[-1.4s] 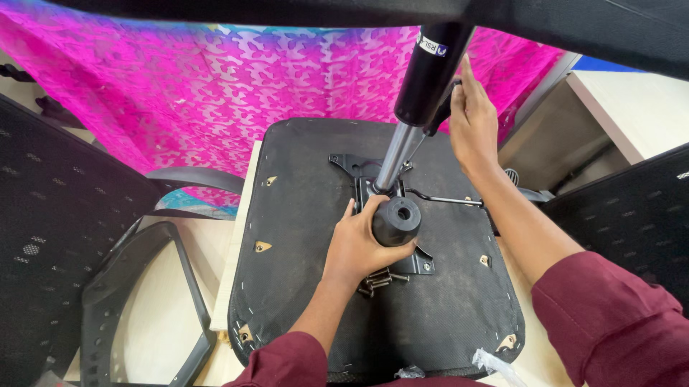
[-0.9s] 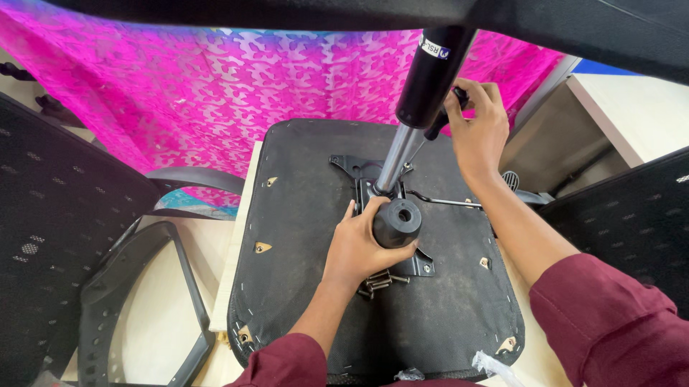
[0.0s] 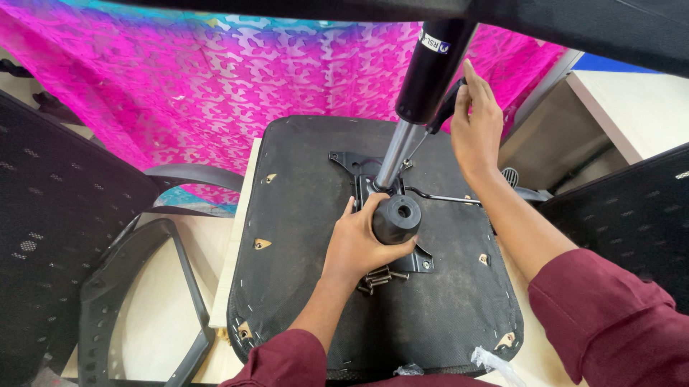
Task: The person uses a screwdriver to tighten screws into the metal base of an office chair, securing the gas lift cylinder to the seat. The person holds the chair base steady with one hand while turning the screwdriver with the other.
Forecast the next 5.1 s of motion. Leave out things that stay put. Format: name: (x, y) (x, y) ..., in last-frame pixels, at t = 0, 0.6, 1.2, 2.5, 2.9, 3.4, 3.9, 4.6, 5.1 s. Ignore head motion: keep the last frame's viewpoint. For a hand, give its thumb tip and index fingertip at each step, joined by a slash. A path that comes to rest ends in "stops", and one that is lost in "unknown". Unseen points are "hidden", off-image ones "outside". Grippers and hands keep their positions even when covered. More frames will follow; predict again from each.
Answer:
right hand: (459, 83)/(466, 59) (461, 81)/(473, 53) (456, 88)/(465, 66) (450, 95)/(457, 73) (453, 94)/(459, 77) (456, 85)/(459, 65) (460, 89)/(464, 59) (456, 94)/(463, 69) (457, 87)/(459, 64)

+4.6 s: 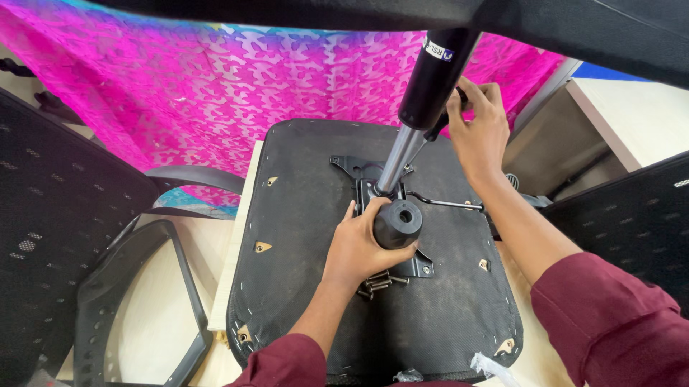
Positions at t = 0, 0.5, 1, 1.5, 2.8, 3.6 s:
black-handled screwdriver: (439, 124) (438, 123) (439, 122) (439, 121) (471, 151) (354, 186)
left hand: (416, 247)/(394, 209) (415, 248)/(393, 209) (415, 247)/(393, 209) (416, 245)/(392, 207) (396, 265)/(365, 219) (379, 284)/(374, 274)
right hand: (455, 100)/(462, 75) (456, 93)/(459, 70) (454, 92)/(458, 68) (454, 91)/(461, 69) (477, 128)/(494, 132) (360, 164)/(358, 158)

